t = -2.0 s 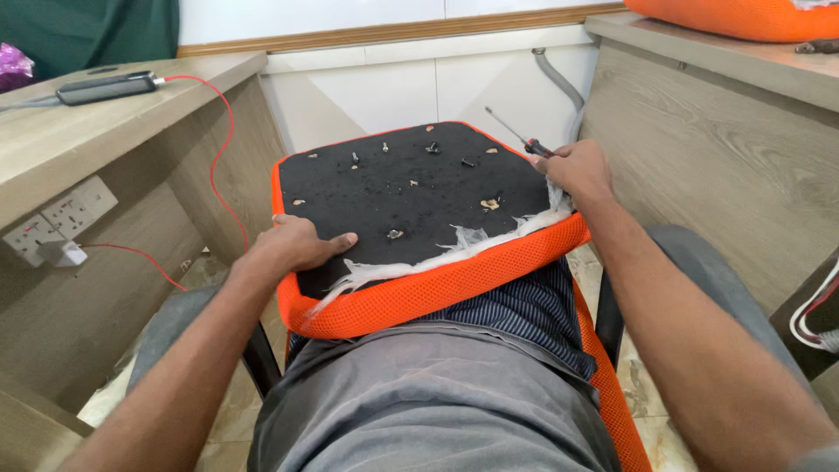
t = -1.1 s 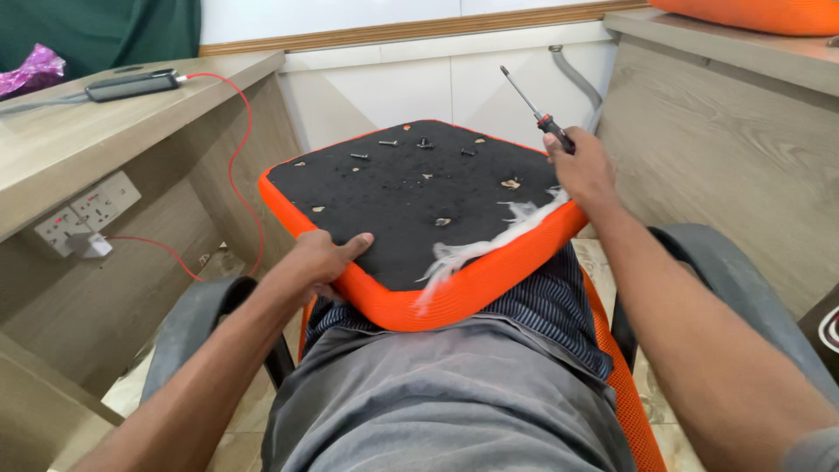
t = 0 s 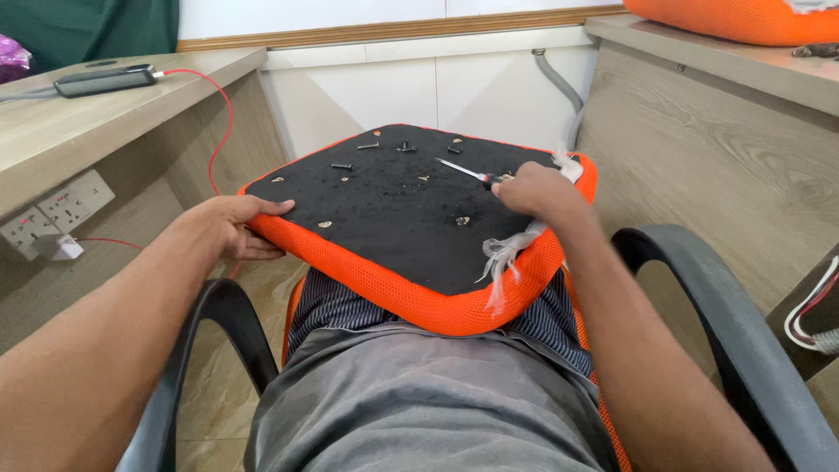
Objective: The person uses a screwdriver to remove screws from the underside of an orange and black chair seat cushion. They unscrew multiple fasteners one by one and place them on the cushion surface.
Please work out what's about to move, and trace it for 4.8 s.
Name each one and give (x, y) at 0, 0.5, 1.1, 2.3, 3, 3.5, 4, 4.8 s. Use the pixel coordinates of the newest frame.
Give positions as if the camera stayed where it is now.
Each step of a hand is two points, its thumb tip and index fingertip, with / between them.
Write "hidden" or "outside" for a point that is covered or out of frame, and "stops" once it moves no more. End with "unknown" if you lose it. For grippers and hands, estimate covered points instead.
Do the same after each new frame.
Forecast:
black and red screwdriver: (486, 180) (502, 164) (510, 161) (509, 140) (428, 149) (393, 156) stops
dark metal screw: (325, 224) (325, 224) (325, 224) (325, 224) (325, 224) (325, 224) (383, 256) (386, 255)
left hand: (289, 207)/(279, 221) (282, 205)/(264, 217) (252, 227)/(244, 255) (259, 232)/(239, 249) (360, 216)/(370, 199) (389, 233)/(399, 219) (388, 233)/(396, 226) (389, 234)/(398, 228)
right hand: (491, 184)/(517, 187) (512, 174)/(532, 175) (521, 172)/(536, 173) (517, 156)/(534, 145) (419, 81)/(425, 92) (371, 87)/(370, 97) (360, 104)/(364, 112) (378, 101)/(366, 110)

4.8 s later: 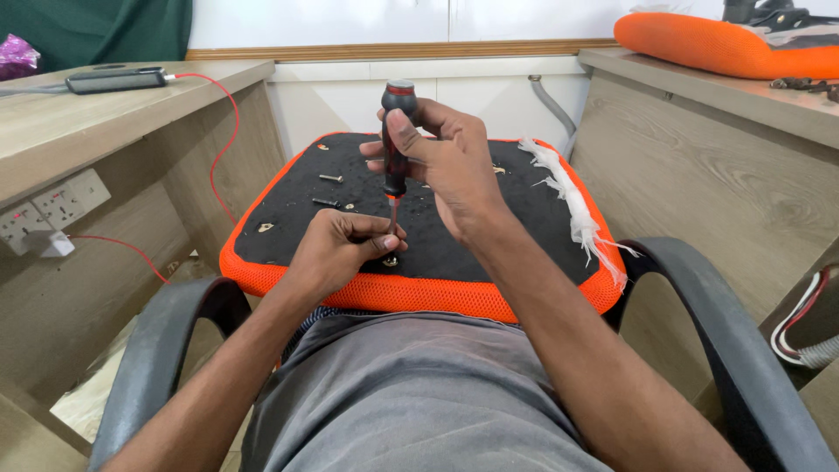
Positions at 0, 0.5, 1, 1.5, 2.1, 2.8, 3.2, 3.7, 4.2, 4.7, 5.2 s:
right hand: (393, 111)/(380, 118) (392, 112)/(380, 110) (391, 107)/(370, 103) (380, 112)/(393, 103) (367, 125)/(381, 124) (370, 126)/(382, 101) (389, 120)/(395, 117) (388, 129)/(391, 123) (376, 145)/(387, 126) (377, 150)/(388, 127) (389, 144)/(390, 127)

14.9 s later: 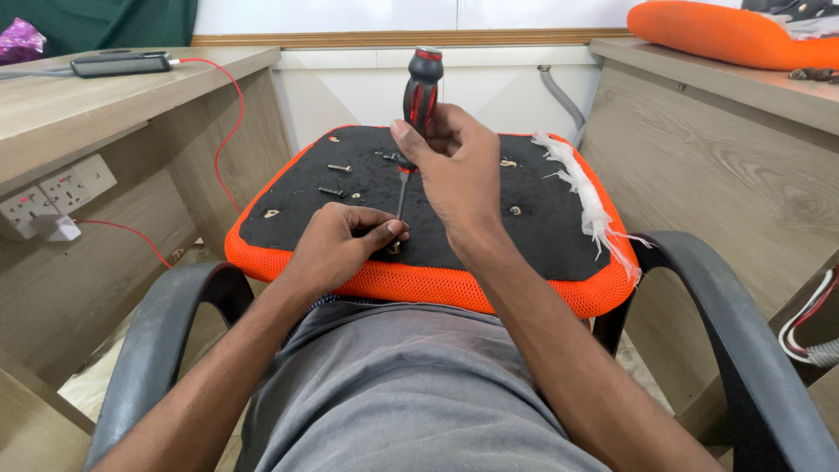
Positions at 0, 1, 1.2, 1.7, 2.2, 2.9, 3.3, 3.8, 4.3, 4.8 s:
right hand: (397, 124)/(402, 122) (423, 121)/(410, 113) (402, 122)/(403, 122) (402, 127)/(402, 121) (414, 122)/(408, 121) (426, 119)/(424, 101) (427, 117)/(413, 103) (409, 116)/(407, 106) (401, 129)/(405, 116) (405, 126)/(399, 117)

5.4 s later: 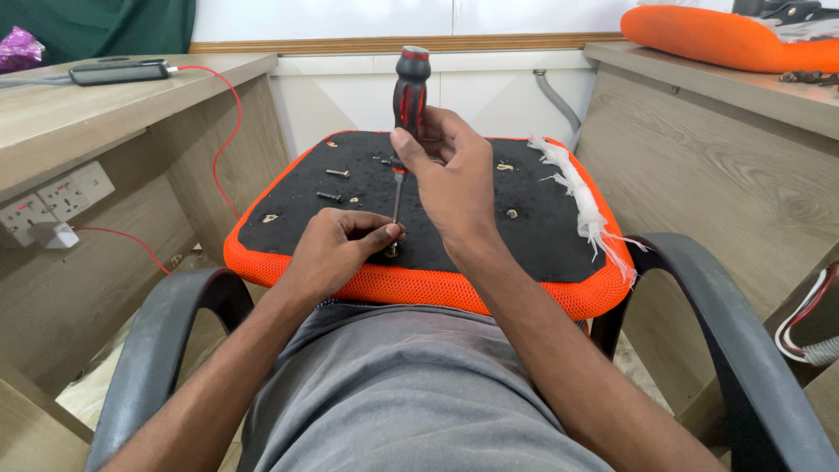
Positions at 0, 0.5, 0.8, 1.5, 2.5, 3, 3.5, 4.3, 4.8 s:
right hand: (396, 133)/(401, 116) (402, 125)/(391, 122) (397, 131)/(400, 127) (428, 118)/(410, 104) (426, 124)/(415, 112) (416, 117)/(402, 107) (411, 121)/(403, 112) (404, 121)/(396, 116) (390, 128)/(394, 122)

